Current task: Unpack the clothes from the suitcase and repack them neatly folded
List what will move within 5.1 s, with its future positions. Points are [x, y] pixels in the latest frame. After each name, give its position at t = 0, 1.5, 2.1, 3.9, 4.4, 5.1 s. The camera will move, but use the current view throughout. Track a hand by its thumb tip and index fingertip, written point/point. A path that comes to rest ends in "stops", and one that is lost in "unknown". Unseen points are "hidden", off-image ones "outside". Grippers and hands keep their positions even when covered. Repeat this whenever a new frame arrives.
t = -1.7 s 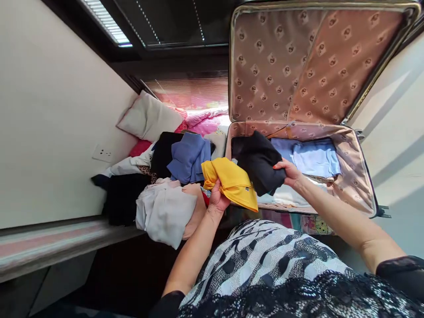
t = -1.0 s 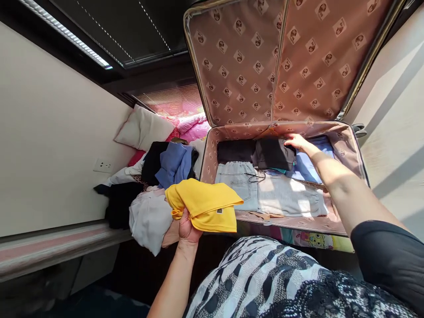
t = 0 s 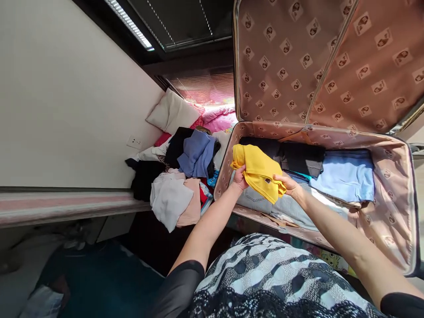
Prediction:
yellow folded garment: [258, 171] [261, 146] hidden [259, 150] stops
blue garment with white tag: [195, 153] [195, 153] [195, 153] [252, 194] [252, 194] [245, 197]
left hand: [248, 164]/[253, 159] [258, 149]/[259, 145] [226, 144]/[224, 136] [236, 196]/[235, 193] [215, 176]/[218, 173] [199, 154]/[202, 156]
right hand: [272, 174]/[267, 173] [263, 157]/[261, 146] unknown

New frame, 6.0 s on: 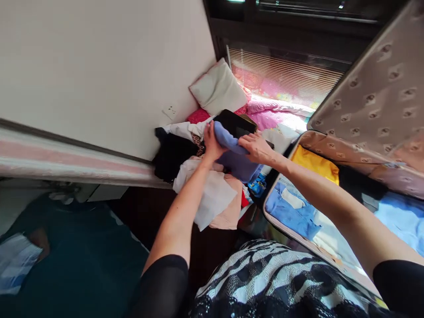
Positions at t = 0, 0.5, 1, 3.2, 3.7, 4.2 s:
blue folded garment: [237, 153] [350, 198] [310, 206] [299, 208] stops
dark gray folded garment: [261, 159] [261, 159] [261, 159] [261, 155] [255, 147] [403, 226]
left hand: [234, 144]/[220, 126] [317, 187]/[308, 156] [295, 193]/[288, 168] [266, 165]/[255, 149] [244, 134]/[240, 133] unknown
right hand: [244, 152]/[239, 146] [364, 195]/[371, 182] [309, 191]/[312, 182] [301, 213]/[298, 202] [311, 211]/[306, 200] outside/[382, 192]

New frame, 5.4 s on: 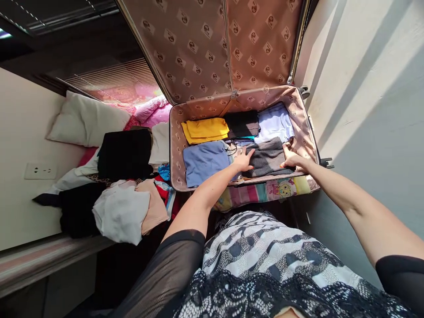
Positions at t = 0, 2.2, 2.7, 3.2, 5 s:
small turquoise patterned garment: [164, 171] [164, 171] [164, 171] [157, 164] [286, 158]
left hand: [252, 168]/[254, 150] [135, 188]/[139, 179] [141, 171]/[139, 168] [156, 166]/[158, 163] [141, 180]/[141, 173]

